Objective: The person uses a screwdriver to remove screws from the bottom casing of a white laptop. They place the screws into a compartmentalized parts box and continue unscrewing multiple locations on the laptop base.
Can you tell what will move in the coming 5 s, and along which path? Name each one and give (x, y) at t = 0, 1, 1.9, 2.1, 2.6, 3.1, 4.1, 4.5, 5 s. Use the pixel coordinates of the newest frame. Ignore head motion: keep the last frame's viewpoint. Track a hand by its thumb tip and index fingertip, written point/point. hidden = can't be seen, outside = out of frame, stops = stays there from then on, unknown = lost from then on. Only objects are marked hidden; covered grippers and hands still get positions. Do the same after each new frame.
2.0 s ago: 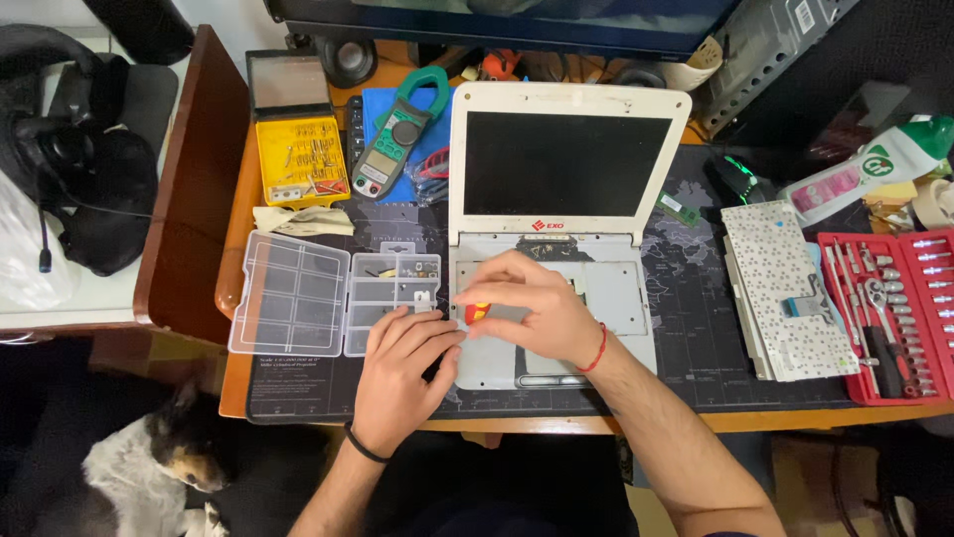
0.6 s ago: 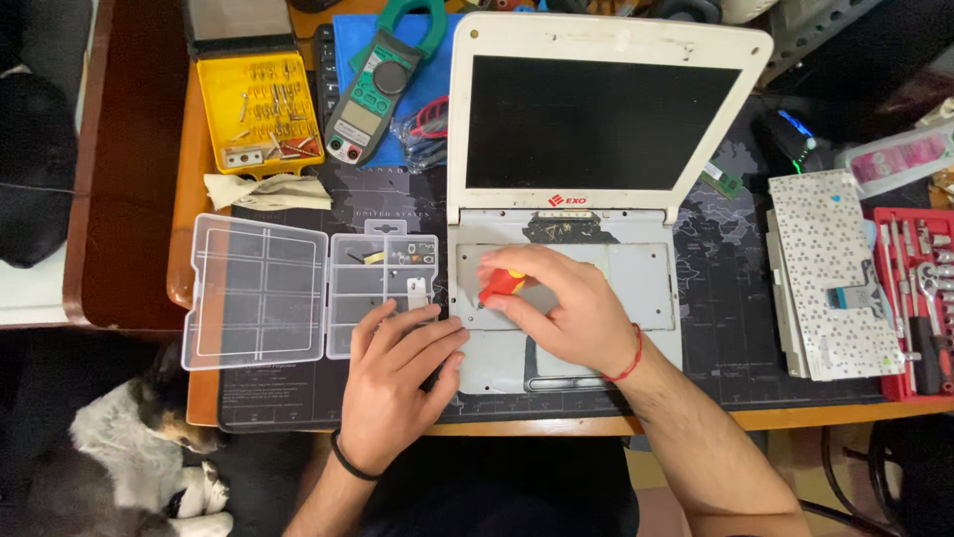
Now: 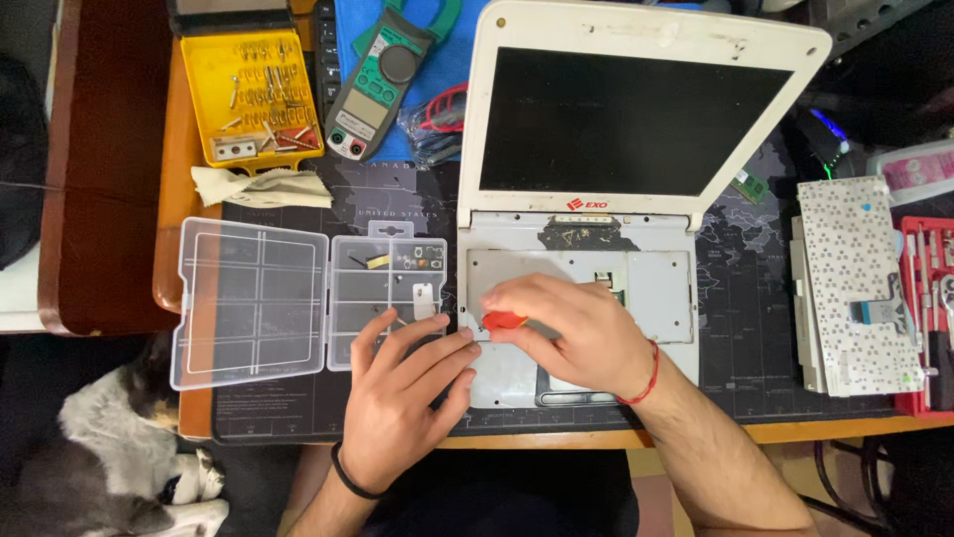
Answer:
red and yellow screwdriver: (502, 319) (498, 307) (488, 348) (489, 344) (492, 337) (492, 334) (492, 328) (494, 330) (487, 319)
left hand: (469, 363)/(477, 352) (456, 378)/(468, 370) (463, 339)/(511, 324) (471, 336)/(532, 319) (500, 349)/(512, 318) (482, 331)/(536, 306) (480, 328)/(517, 304) (511, 343)/(519, 308) (498, 333)/(540, 305)
right hand: (493, 332)/(489, 306) (496, 324)/(476, 281) (631, 283)/(622, 255) (602, 300)/(585, 274) (517, 306)/(506, 283) (525, 310)/(515, 292) (525, 312)/(511, 294) (525, 312)/(512, 294) (527, 311)/(519, 296)

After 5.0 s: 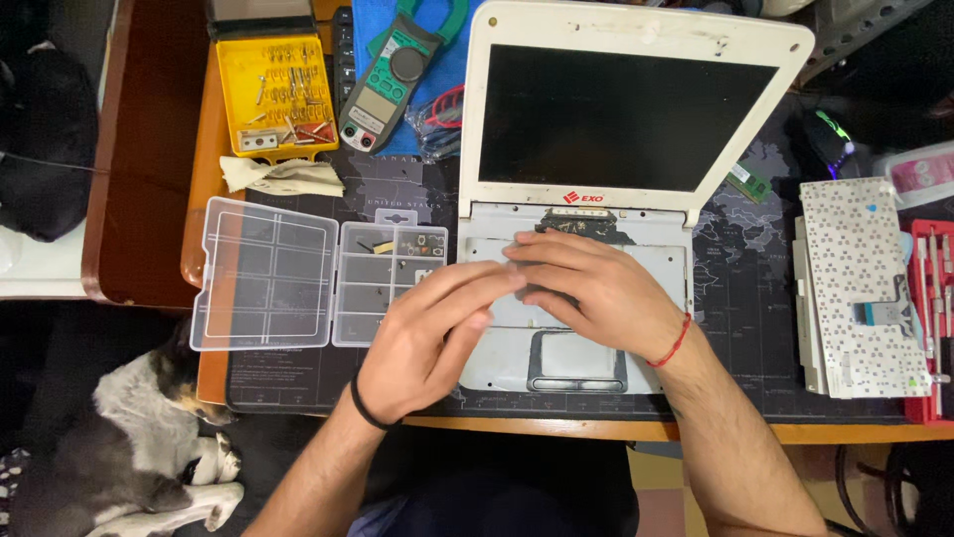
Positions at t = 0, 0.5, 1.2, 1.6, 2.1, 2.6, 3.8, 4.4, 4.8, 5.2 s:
red and yellow screwdriver: (479, 297) (473, 287) (487, 311) (488, 318) (486, 315) (466, 311) (492, 305) (537, 270) (513, 292) (507, 303)
left hand: (485, 306)/(526, 281) (486, 309)/(507, 283) (504, 324)/(507, 295) (468, 315)/(514, 303) (488, 322)/(501, 301) (484, 326)/(474, 295) (512, 320)/(473, 296) (469, 339)/(462, 327) (464, 332)/(467, 325) (461, 329)/(463, 327)
right hand: (523, 297)/(515, 282) (524, 297)/(512, 282) (521, 297)/(510, 280) (524, 298)/(510, 280) (523, 299)/(510, 281) (522, 298)/(509, 281) (494, 331)/(483, 282) (530, 281)/(529, 239) (507, 305)/(504, 268) (500, 325)/(497, 281)

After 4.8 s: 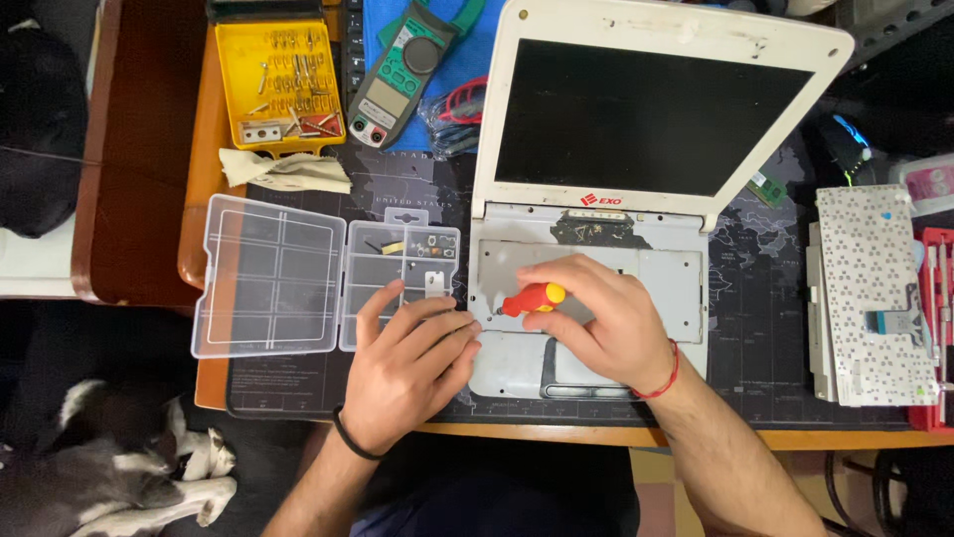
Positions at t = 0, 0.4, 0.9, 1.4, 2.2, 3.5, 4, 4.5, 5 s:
red and yellow screwdriver: (531, 300) (523, 311) (510, 308) (510, 312) (510, 313) (512, 315) (509, 318) (501, 326) (506, 332)
right hand: (524, 313)/(522, 275) (516, 333)/(513, 288) (519, 317)/(506, 293) (504, 319)/(496, 297) (499, 322)/(492, 298) (499, 323)/(492, 301) (498, 324)/(489, 302) (483, 335)/(480, 315) (486, 349)/(482, 326)

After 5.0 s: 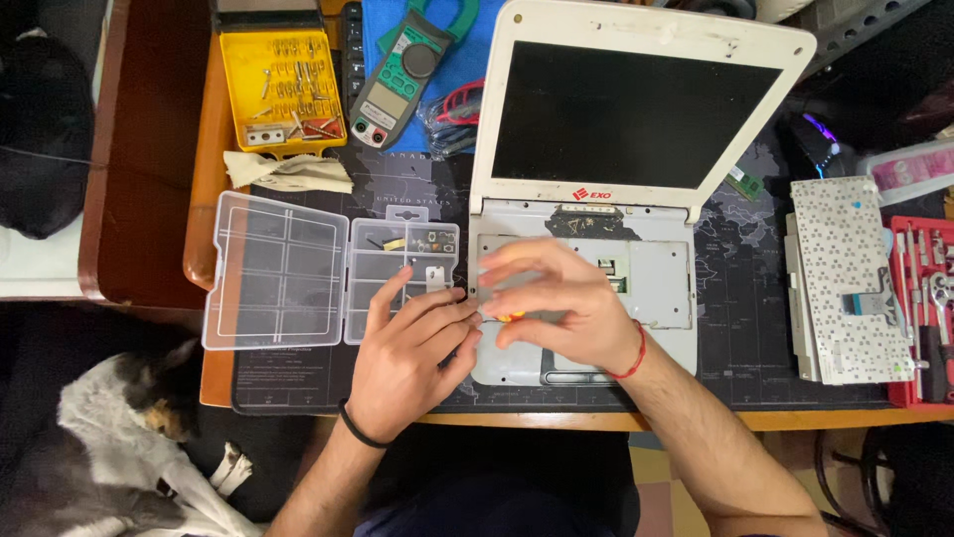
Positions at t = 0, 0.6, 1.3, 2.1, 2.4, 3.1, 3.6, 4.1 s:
red and yellow screwdriver: (508, 315) (503, 314) (503, 317) (558, 254) (548, 256) (534, 270) stops
left hand: (479, 327)/(481, 325) (479, 327)/(480, 325) (479, 327)/(479, 327) (477, 329)/(484, 322) (475, 320)/(475, 291) (410, 285)/(422, 275) (424, 290)/(434, 289) (409, 302)/(415, 293)
right hand: (490, 332)/(486, 309) (496, 317)/(489, 304) (491, 337)/(479, 310) (556, 258)/(567, 219) (549, 260)/(571, 232) (531, 290)/(534, 253) (528, 281)/(528, 254) (527, 279)/(530, 252)

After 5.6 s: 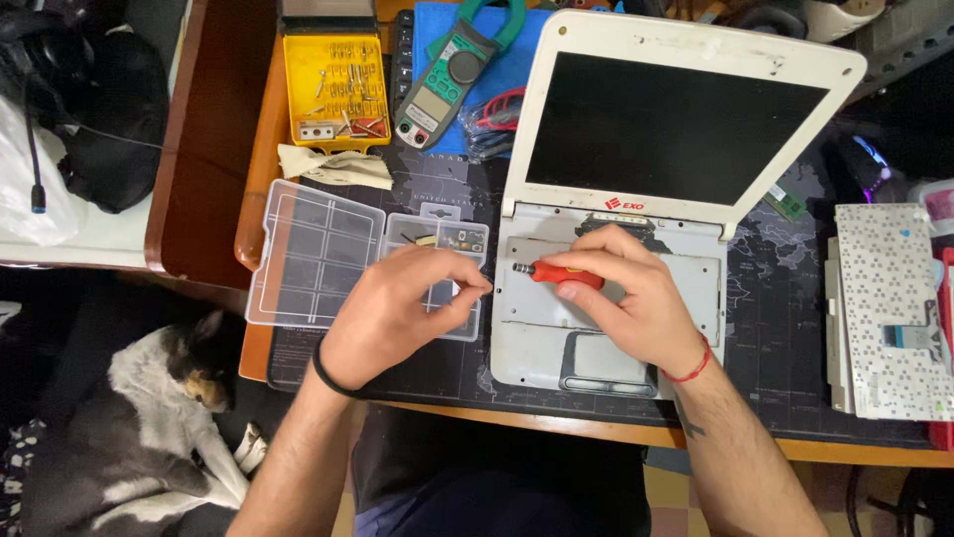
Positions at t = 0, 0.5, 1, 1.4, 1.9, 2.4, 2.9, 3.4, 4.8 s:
red and yellow screwdriver: (560, 274) (559, 296) (555, 300) (555, 299) (557, 301) (575, 303) (583, 286) (603, 266) (595, 271)
left hand: (475, 291)/(488, 282) (508, 288)/(514, 271) (511, 293)/(507, 282) (511, 292)/(508, 284) (520, 297)/(516, 289) (518, 298)/(519, 287) (519, 305)/(518, 288) (527, 317)/(534, 297) (515, 314)/(523, 312)
right hand: (561, 281)/(548, 259) (554, 300)/(546, 293) (551, 310)/(549, 289) (549, 311)/(548, 289) (550, 310)/(550, 291) (559, 305)/(558, 289) (571, 291)/(577, 270) (589, 287)/(616, 233) (583, 290)/(602, 214)

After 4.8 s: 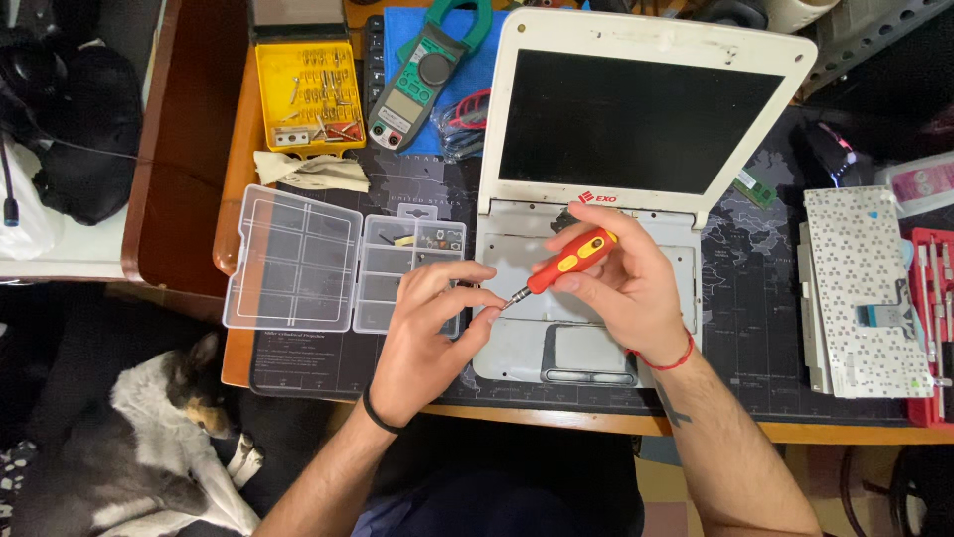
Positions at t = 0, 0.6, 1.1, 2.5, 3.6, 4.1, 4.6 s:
red and yellow screwdriver: (568, 263) (535, 275) (523, 282) (504, 289) (500, 297) (506, 289) (503, 290)
left hand: (493, 308)/(499, 306) (476, 313)/(481, 310) stops
right hand: (558, 281)/(573, 206) (525, 295)/(532, 226) (518, 297)/(509, 240) (503, 305)/(495, 278) (510, 307)/(505, 293) (515, 298)/(503, 287) (513, 298)/(498, 286)

